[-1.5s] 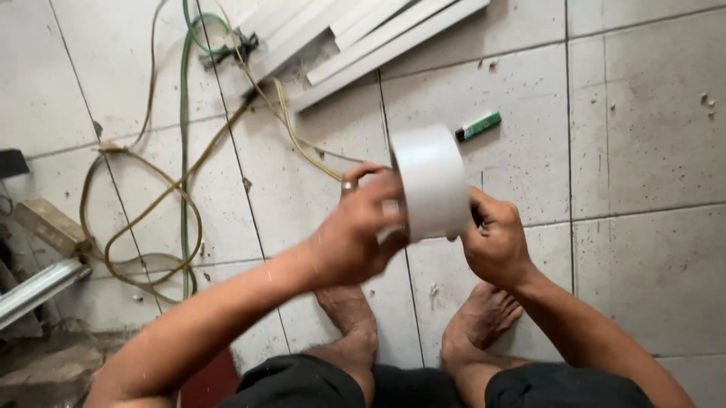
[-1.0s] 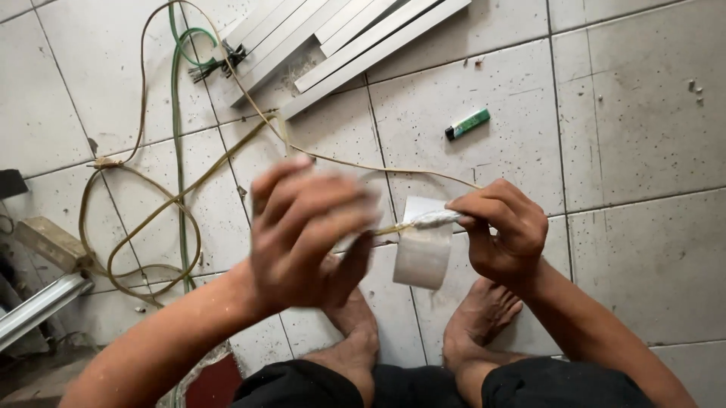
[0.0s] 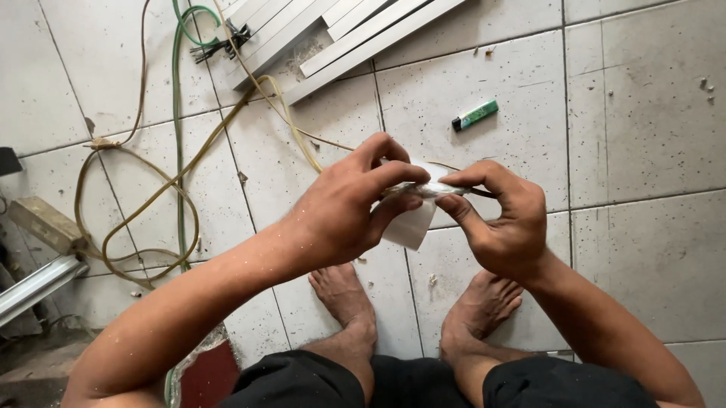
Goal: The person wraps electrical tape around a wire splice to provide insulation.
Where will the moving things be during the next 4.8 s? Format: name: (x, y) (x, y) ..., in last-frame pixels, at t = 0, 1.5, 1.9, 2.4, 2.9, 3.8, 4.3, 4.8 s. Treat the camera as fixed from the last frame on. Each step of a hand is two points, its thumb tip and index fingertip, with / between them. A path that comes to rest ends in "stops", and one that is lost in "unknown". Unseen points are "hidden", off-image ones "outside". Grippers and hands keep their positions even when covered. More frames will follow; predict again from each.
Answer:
roll of clear tape: (411, 222) (428, 166) (441, 161) (444, 162) (431, 169) (442, 194) (435, 216) (489, 243)
yellow spliced electrical cable: (429, 189) (434, 237) (449, 227) (447, 240) (455, 219) (416, 119) (412, 131) (417, 186)
left hand: (411, 198)/(420, 179) (417, 232)/(429, 232) (423, 238)/(436, 227) (427, 260)/(417, 266) (431, 220)/(453, 204) (407, 156)/(410, 105) (415, 163)/(397, 158) (386, 196)/(411, 174)
right hand: (441, 205)/(449, 187) (438, 173)/(440, 192) (455, 161)/(447, 175) (459, 158)/(451, 168) (461, 180)/(457, 153) (417, 232)/(464, 177) (424, 267)/(454, 212) (596, 297)/(547, 177)

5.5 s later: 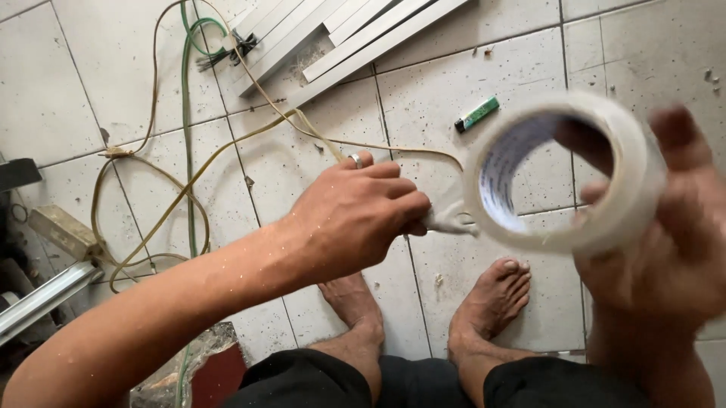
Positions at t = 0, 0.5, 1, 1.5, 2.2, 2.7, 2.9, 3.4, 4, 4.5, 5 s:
roll of clear tape: (564, 173) (418, 186) (413, 185) (437, 190) (449, 189) (415, 231) (455, 215) (456, 239) (428, 144) (437, 229) (447, 241)
yellow spliced electrical cable: (447, 222) (442, 226) (434, 237) (425, 276) (444, 284) (442, 282) (416, 265) (468, 256) (501, 217) (431, 187) (436, 163)
left hand: (420, 218)/(409, 217) (416, 242)/(397, 231) (410, 227)/(405, 245) (401, 265)/(405, 274) (417, 278)/(430, 276) (423, 290)/(425, 283) (402, 264)/(375, 271) (438, 257)/(431, 240) (470, 225)/(450, 232) (431, 193)/(391, 159) (422, 162)/(419, 153)
right hand: (654, 186)/(653, 100) (476, 181)/(467, 129) (448, 224)/(425, 204) (430, 239)/(430, 231) (431, 249)/(443, 243) (411, 258)/(415, 195) (459, 212)/(459, 180) (476, 261)/(503, 250) (406, 191)/(480, 135) (435, 260)/(417, 157) (493, 267)/(432, 196)

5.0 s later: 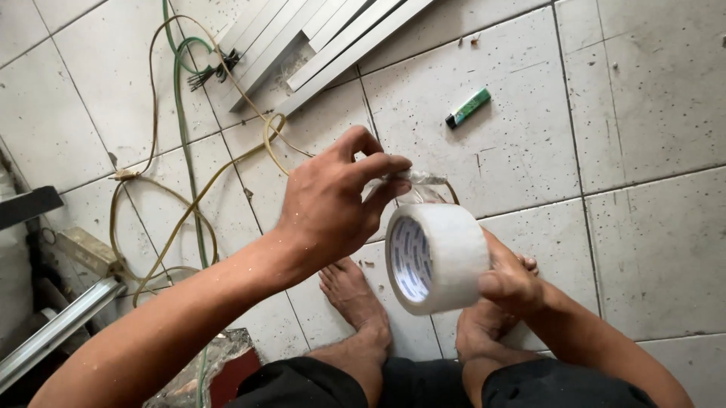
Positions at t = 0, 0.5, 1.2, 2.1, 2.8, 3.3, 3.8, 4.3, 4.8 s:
roll of clear tape: (437, 257) (497, 209) (443, 205) (451, 208) (406, 253) (415, 149) (411, 219) (458, 159) (433, 169)
yellow spliced electrical cable: (420, 178) (412, 215) (437, 226) (399, 228) (420, 225) (426, 196) (400, 169) (431, 210) (433, 190)
left hand: (405, 178)/(402, 169) (405, 218)/(397, 197) (409, 245)/(394, 205) (391, 230)/(397, 226) (389, 222)/(401, 213) (396, 208)/(401, 196) (371, 169)/(366, 157) (404, 212)/(411, 198) (402, 189)/(404, 173)
right hand: (479, 287)/(423, 208) (616, 229)/(466, 201) (415, 250)/(460, 184) (425, 250)/(511, 162) (451, 207)/(420, 231) (420, 234)/(468, 202) (428, 273)/(413, 233) (608, 173)/(468, 159) (452, 250)/(482, 197)

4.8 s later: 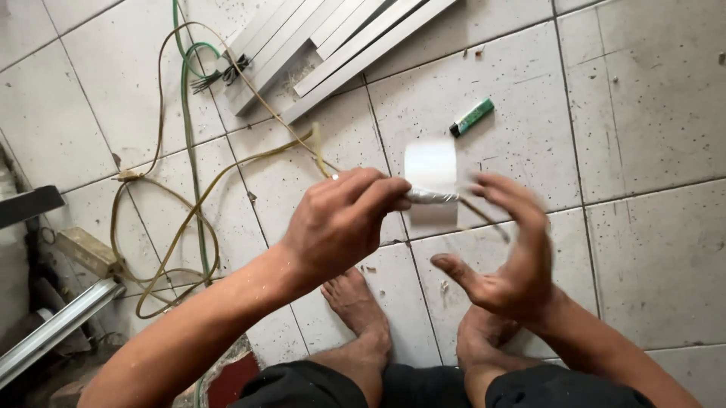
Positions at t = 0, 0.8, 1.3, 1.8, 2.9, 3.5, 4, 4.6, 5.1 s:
roll of clear tape: (431, 176) (421, 236) (437, 304) (457, 186) (412, 229) (438, 330) (424, 239) (369, 199) (407, 213)
yellow spliced electrical cable: (431, 196) (424, 176) (456, 240) (439, 234) (437, 276) (433, 282) (470, 222) (463, 241) (440, 245)
left hand: (401, 195)/(403, 180) (389, 168)/(393, 154) (425, 225)/(430, 226) (430, 226)/(430, 245) (434, 231)/(413, 174) (430, 263)/(438, 283) (400, 323)/(373, 275) (313, 260)/(303, 134) (414, 209)/(396, 139)
right hand: (449, 254)/(478, 203) (468, 286)/(438, 256) (469, 267)/(472, 271) (491, 200)/(467, 257) (439, 287)/(436, 282) (432, 292)/(426, 255) (482, 233)/(486, 212) (453, 233)/(447, 222) (462, 252)/(449, 237)

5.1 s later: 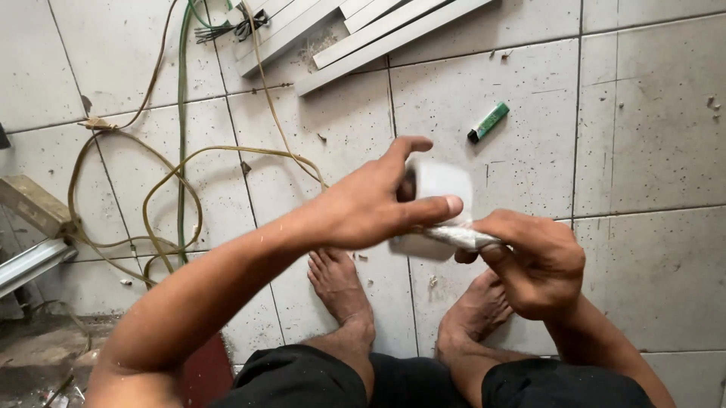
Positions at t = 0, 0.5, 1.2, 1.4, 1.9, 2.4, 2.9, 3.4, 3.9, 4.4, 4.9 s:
roll of clear tape: (436, 202) (446, 165) (441, 161) (435, 156) (432, 151) (432, 210) (449, 181) (433, 204) (451, 203) (451, 197) (425, 231)
yellow spliced electrical cable: (463, 237) (468, 209) (466, 199) (458, 193) (455, 189) (455, 177) (451, 152) (428, 151) (440, 229) (406, 204) (397, 205)
left hand: (453, 197)/(427, 128) (465, 212)/(461, 178) (448, 193)/(437, 184) (450, 192)/(439, 185) (441, 178)/(434, 173) (455, 179)/(440, 164) (450, 171)/(435, 153) (422, 168)/(417, 150) (440, 184)/(434, 200) (418, 193)/(421, 181) (402, 210)/(393, 163)
right hand: (483, 246)/(474, 230) (482, 224)/(477, 207) (461, 208)/(467, 186) (463, 199)/(465, 192) (464, 185)/(470, 168) (461, 178)/(462, 170) (434, 218)/(482, 170) (453, 223)/(463, 169) (432, 231)/(445, 192) (435, 220)/(444, 164) (416, 199)/(411, 196)

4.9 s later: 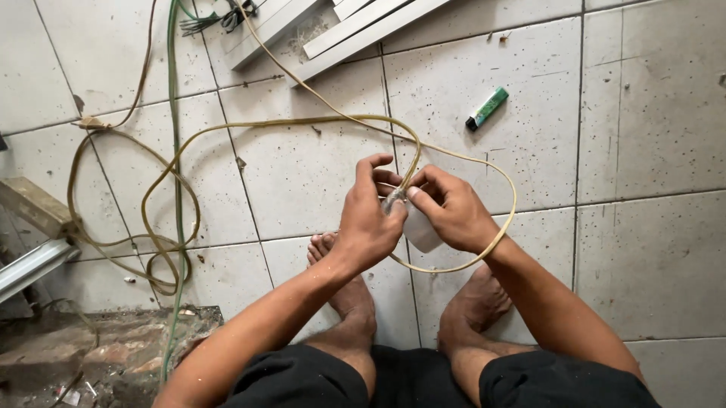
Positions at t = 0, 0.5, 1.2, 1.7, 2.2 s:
roll of clear tape: (424, 227) (427, 213) (450, 242) (480, 194) (483, 231)
yellow spliced electrical cable: (395, 201) (415, 192) (426, 198) (453, 226) (374, 156)
left hand: (400, 206)/(389, 158) (413, 179)/(413, 182) (431, 191)/(422, 192) (424, 206)/(418, 216) (399, 148)/(382, 132)
right hand: (414, 194)/(409, 191) (427, 183)/(429, 181) (438, 207)/(444, 208) (475, 180)/(478, 186) (470, 235)/(492, 218)

